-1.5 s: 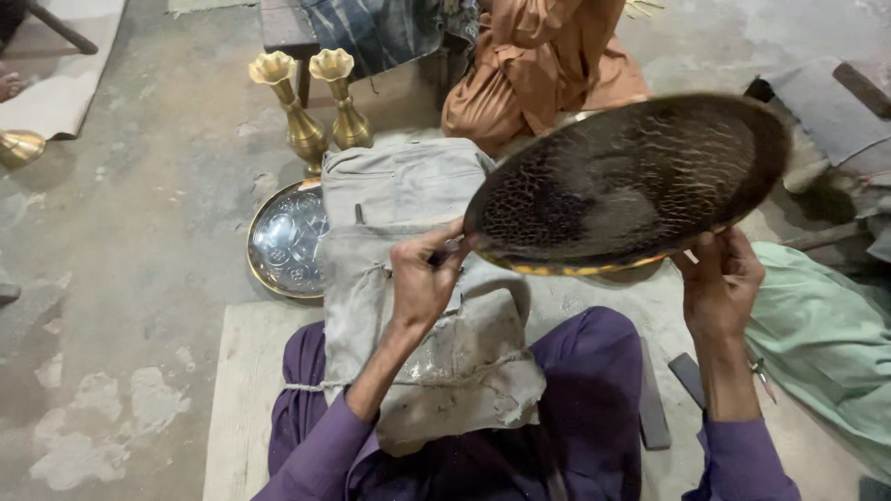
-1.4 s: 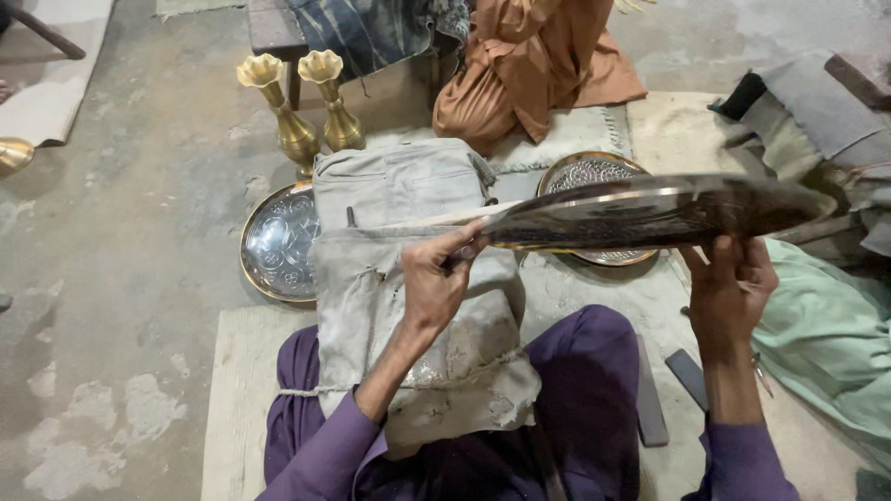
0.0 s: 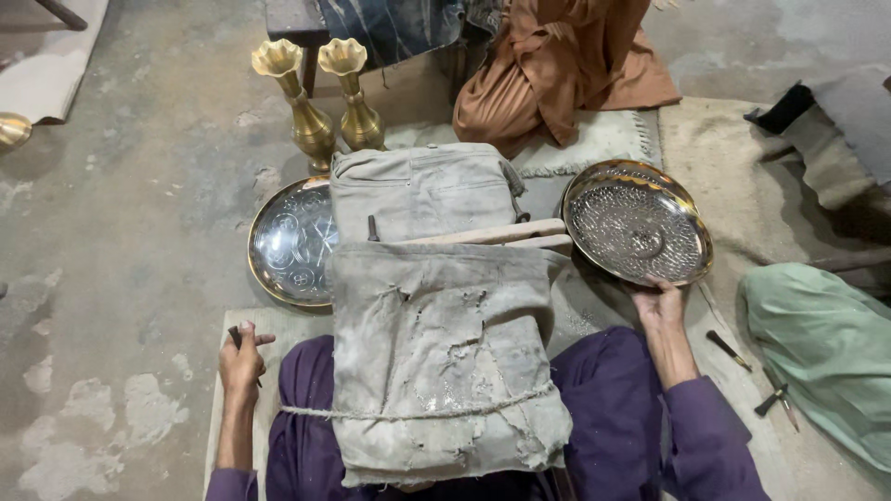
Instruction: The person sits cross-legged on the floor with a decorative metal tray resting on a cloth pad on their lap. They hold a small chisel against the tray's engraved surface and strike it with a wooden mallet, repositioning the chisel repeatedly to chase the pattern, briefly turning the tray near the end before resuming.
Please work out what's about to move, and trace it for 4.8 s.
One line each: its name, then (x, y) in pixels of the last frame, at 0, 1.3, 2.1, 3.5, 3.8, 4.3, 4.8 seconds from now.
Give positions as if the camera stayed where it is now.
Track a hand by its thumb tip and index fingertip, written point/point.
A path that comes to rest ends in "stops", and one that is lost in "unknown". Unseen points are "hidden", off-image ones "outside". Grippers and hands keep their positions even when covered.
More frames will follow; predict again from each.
flower-engraved metal tray with gold rim: (298, 242) (289, 219) (223, 311) (456, 287) stops
small dark chisel: (237, 338) (244, 264) hidden (269, 449) (278, 439) (273, 439) (321, 409)
left hand: (246, 297)/(260, 307) (262, 233)/(255, 231) (57, 311)/(47, 295) (293, 422)/(294, 412) (303, 413)/(303, 404) (297, 418)/(285, 401) (328, 393)/(317, 377)
right hand: (643, 248)/(643, 218) (578, 326)/(580, 297) (586, 363)/(580, 345) unknown

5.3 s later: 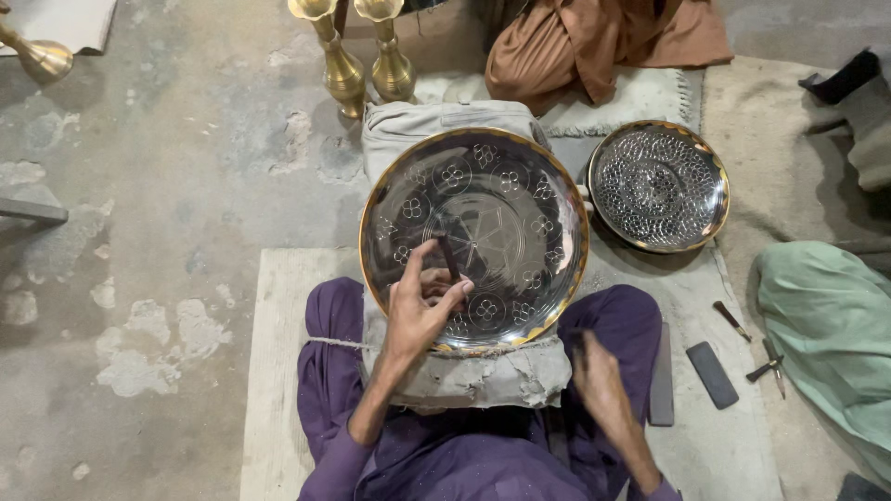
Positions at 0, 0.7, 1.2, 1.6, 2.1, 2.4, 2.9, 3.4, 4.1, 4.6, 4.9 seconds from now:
small dark chisel: (450, 259) (490, 257) (508, 266) (511, 266) (518, 272) (515, 270) (508, 274) (438, 268) (468, 263) (460, 268) (459, 266)
wooden stick mallet: (585, 388) (629, 312) (595, 254) (592, 246) (586, 255) (562, 265) (552, 269) (586, 236) (578, 256) (486, 242) (468, 224)
left hand: (467, 284)/(439, 239) (486, 284)/(490, 240) (492, 285)/(509, 249) (492, 287)/(512, 249) (489, 296)/(519, 254) (493, 294)/(517, 256) (487, 291)/(505, 252) (444, 281)/(428, 251) (480, 281)/(464, 244) (478, 281)/(450, 248) (477, 282)/(451, 252)
right hand: (570, 337)/(575, 314) (606, 367)/(635, 312) (593, 328)/(612, 290) (583, 312)/(606, 276) (588, 319)/(609, 288) (586, 327)/(601, 290) (578, 327)/(595, 293) (561, 304)/(579, 280) (545, 339)/(559, 316) (586, 275)/(553, 222) (570, 253)/(521, 200)

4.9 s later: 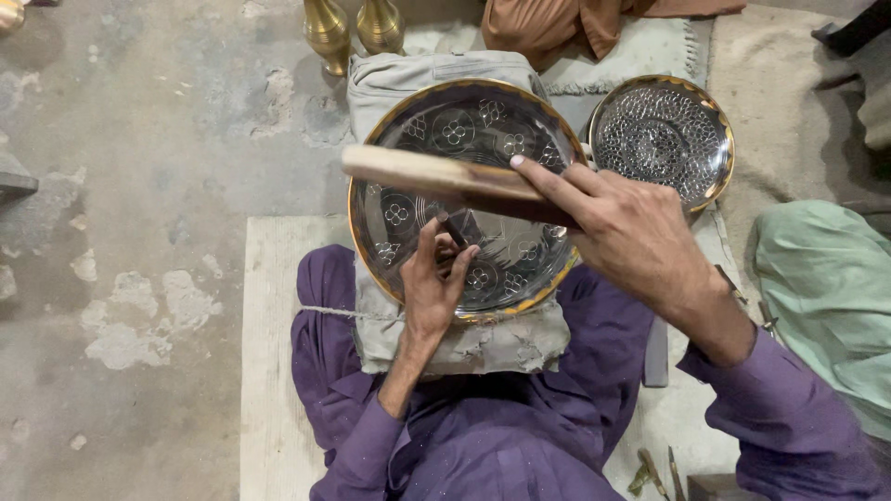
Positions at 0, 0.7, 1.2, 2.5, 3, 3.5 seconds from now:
small dark chisel: (454, 232) (480, 225) (512, 233) (505, 230) (490, 228) (461, 232)
wooden stick mallet: (464, 184) (519, 164) (572, 205) (614, 207) (565, 172) (476, 174)
left hand: (473, 249)/(445, 218) (483, 250)/(474, 204) (493, 261)/(509, 219) (488, 256)/(502, 212) (484, 251)/(484, 209) (472, 253)/(453, 215)
right hand: (570, 216)/(519, 159) (597, 231)/(568, 163) (613, 273)/(619, 205) (619, 277)/(639, 226) (621, 248)/(605, 178) (577, 209)/(535, 155)

